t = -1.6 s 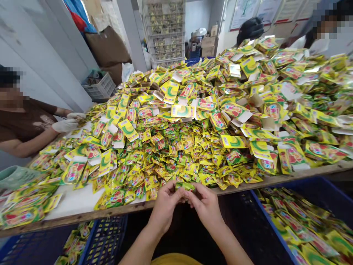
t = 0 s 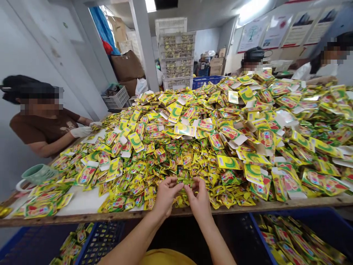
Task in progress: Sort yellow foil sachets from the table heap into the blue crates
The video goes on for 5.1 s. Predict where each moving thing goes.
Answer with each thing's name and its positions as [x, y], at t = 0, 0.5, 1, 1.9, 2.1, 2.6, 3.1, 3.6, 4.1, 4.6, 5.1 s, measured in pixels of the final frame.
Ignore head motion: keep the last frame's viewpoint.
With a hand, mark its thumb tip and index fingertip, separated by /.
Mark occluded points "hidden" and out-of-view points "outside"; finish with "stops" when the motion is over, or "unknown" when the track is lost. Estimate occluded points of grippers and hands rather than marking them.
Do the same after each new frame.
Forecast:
yellow-green printed carton: [136, 142] [136, 142] [128, 138] [162, 189] [161, 186] [158, 184] [162, 188] [157, 191] [162, 189] [163, 190] [164, 192]
bunch of yellow foil sachets: [186, 183] [180, 189] [175, 187] [163, 186] hidden hidden hidden hidden hidden hidden hidden
left hand: [185, 184]/[181, 182] [150, 161]/[156, 157] [132, 138]/[137, 136] [164, 196]/[167, 195] [163, 190]/[168, 190] [164, 190]/[166, 188] [164, 192]/[167, 187] [159, 191]/[164, 187] [165, 187]/[168, 180] [160, 182]/[163, 180] [162, 192]/[164, 185]
right hand: [185, 185]/[189, 181] [174, 190]/[182, 195] [170, 191]/[177, 195] [166, 187]/[158, 187] [164, 183]/[158, 182] [160, 180]/[156, 181] [159, 189]/[160, 192] [165, 184]/[166, 183] [162, 185]/[164, 187] [165, 179]/[163, 180] [165, 186]/[164, 186]

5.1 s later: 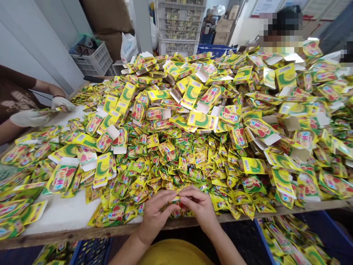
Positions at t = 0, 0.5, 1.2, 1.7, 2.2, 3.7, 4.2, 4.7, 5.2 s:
yellow-green printed carton: [178, 205] [117, 218] hidden hidden hidden hidden hidden hidden hidden
yellow-green printed carton: [181, 123] [181, 123] [181, 123] [181, 123] [177, 131] [181, 199] [181, 203] [183, 203] [180, 203]
bunch of yellow foil sachets: hidden [182, 163] [198, 176] [195, 181] [203, 183] [183, 193] hidden hidden hidden
left hand: [175, 204]/[178, 196] [111, 209]/[112, 202] [192, 176]/[198, 174] [192, 176]/[195, 174] [179, 139]/[180, 132] [186, 204]/[187, 192] [176, 199]/[183, 192] [181, 205]/[182, 192] [179, 191]/[181, 187]
right hand: [181, 200]/[178, 198] [183, 165]/[183, 161] [196, 173]/[200, 172] [195, 182]/[194, 180] [200, 183]/[199, 180] [188, 194]/[180, 190] [189, 192]/[187, 191] [184, 199]/[184, 198] [180, 193]/[180, 190]

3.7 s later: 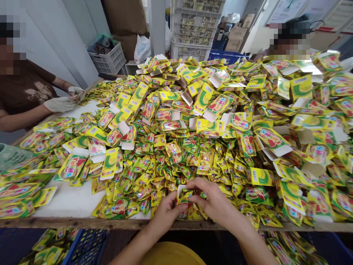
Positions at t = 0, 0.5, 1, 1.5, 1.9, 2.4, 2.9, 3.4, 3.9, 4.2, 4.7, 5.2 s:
yellow-green printed carton: [184, 200] [184, 204] [186, 204] [183, 204] [183, 205] [149, 208] hidden hidden hidden hidden hidden hidden
yellow-green printed carton: [172, 125] [172, 125] [172, 125] [172, 125] [172, 125] [172, 125] [172, 125] [172, 125] [172, 125] [168, 128] [181, 173] [186, 191]
bunch of yellow foil sachets: hidden hidden hidden hidden hidden [206, 165] [199, 183] [199, 183] [214, 178] [200, 188] [206, 167] [195, 183]
left hand: [189, 205]/[190, 194] [180, 200]/[187, 193] [184, 206]/[185, 193] [183, 192]/[184, 188] [181, 205]/[187, 198] [144, 204]/[150, 192] [118, 210]/[116, 207] [162, 146]/[168, 143] [158, 145]/[164, 137] [174, 135]/[166, 131] [179, 181]/[177, 166] [189, 198]/[185, 182]
right hand: [192, 196]/[184, 191] [193, 194]/[191, 193] [187, 201]/[187, 200] [184, 194]/[184, 191] [189, 201]/[187, 199] [202, 166]/[207, 166] [200, 183]/[197, 180] [198, 187]/[199, 183] [214, 177]/[215, 173] [197, 186]/[200, 179] [207, 167]/[209, 161] [198, 185]/[192, 179]

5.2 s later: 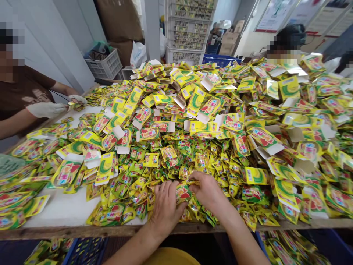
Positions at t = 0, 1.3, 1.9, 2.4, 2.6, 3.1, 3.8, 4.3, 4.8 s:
yellow-green printed carton: [181, 193] [166, 196] [167, 206] [166, 213] [166, 215] [163, 214] hidden hidden hidden
yellow-green printed carton: [148, 134] [148, 134] [148, 134] [148, 134] [148, 134] [148, 134] [148, 134] [149, 157] [167, 189]
bunch of yellow foil sachets: hidden hidden hidden hidden hidden hidden [188, 174] [187, 175] [188, 181]
left hand: [185, 200]/[181, 185] [173, 204]/[172, 189] [163, 199]/[165, 193] [165, 201]/[166, 201] [163, 210]/[166, 206] [162, 207]/[166, 197] [141, 170]/[147, 168] [150, 161]/[155, 146] [173, 199]/[177, 174]
right hand: [194, 187]/[188, 181] [168, 201]/[165, 196] [172, 196]/[168, 194] [170, 202]/[169, 199] [169, 210]/[166, 204] [201, 205]/[194, 189] [185, 176]/[182, 166] [184, 179]/[184, 170] [187, 182]/[189, 176]

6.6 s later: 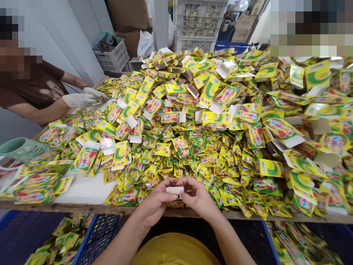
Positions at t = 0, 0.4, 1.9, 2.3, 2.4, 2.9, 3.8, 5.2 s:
bunch of yellow foil sachets: hidden hidden hidden [209, 173] [206, 172] [193, 166] [203, 174] [194, 179]
left hand: [179, 195]/[179, 182] [172, 180]/[175, 175] [114, 214]/[119, 212] [198, 172]/[203, 170] [198, 171]/[203, 169] [194, 166]/[194, 165] [198, 169]/[198, 166] [185, 168]/[187, 167]
right hand: [177, 192]/[176, 189] [176, 180]/[174, 178] [203, 169]/[196, 168] [212, 181]/[204, 167] [217, 182]/[207, 163] [202, 169]/[193, 167] [205, 176]/[204, 169] [201, 184]/[204, 169]

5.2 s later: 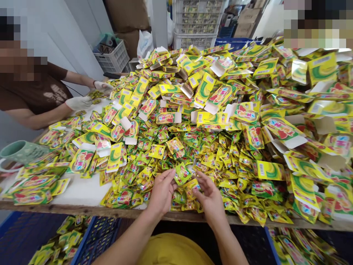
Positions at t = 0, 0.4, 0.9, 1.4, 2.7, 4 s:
yellow-green printed carton: hidden hidden [214, 121] [187, 181] [177, 193] [173, 197]
bunch of yellow foil sachets: [188, 182] [192, 174] [202, 188] [203, 171] hidden hidden
left hand: [178, 171]/[181, 170] [190, 179]/[192, 175] [212, 125]/[217, 125] [184, 185]/[186, 180] [177, 192]/[180, 184] [172, 188]/[175, 186]
right hand: [195, 188]/[199, 172] [194, 178]/[199, 167] [205, 187]/[204, 185] [203, 171]/[201, 164] [185, 191]/[185, 189] [176, 190]/[176, 188]

